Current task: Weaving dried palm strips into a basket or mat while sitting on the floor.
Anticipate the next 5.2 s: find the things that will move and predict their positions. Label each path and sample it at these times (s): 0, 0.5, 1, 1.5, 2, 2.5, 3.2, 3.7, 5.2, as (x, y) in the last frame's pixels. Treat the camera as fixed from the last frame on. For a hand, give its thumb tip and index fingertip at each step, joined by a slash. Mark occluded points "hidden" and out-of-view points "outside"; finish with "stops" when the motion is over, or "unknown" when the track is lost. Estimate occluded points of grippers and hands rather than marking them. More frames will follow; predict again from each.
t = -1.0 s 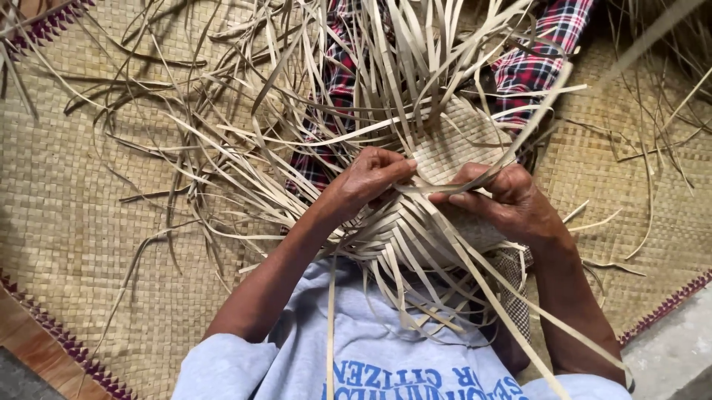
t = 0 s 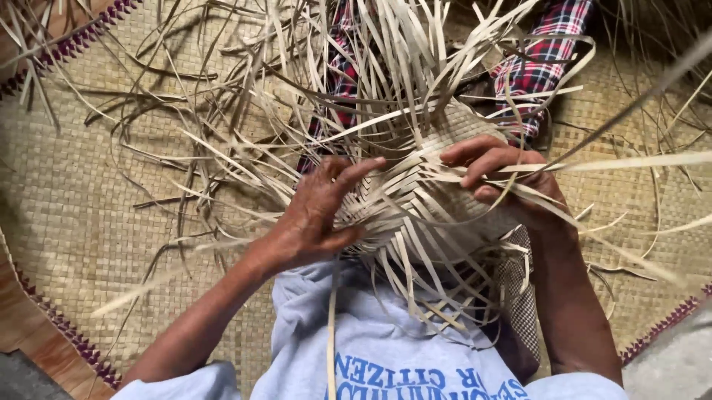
partly woven palm basket: (439, 189) (440, 187) (447, 180) (455, 183) (502, 170) (514, 157) (458, 191) (492, 190) (496, 173)
left hand: (369, 234)/(379, 162) (232, 181)/(232, 176) unknown
right hand: (471, 197)/(463, 186) (486, 193)/(479, 188) (487, 190)/(490, 151) (564, 132)/(518, 121) (608, 120)/(558, 147) (574, 146)/(543, 148) (541, 189)/(542, 173) outside (495, 228)/(513, 214)

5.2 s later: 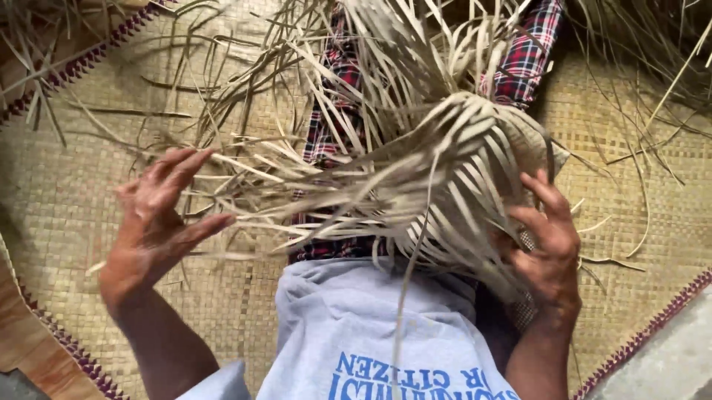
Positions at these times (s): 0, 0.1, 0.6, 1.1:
partly woven palm basket: (481, 178) (481, 179) (474, 192) (466, 195)
left hand: (239, 222)/(216, 150) (263, 202)/(249, 156) (451, 268)/(447, 254) (453, 278)/(464, 265)
right hand: (484, 231)/(501, 217) (501, 240)/(511, 232) (532, 224)/(552, 188) (539, 235)/(558, 209)

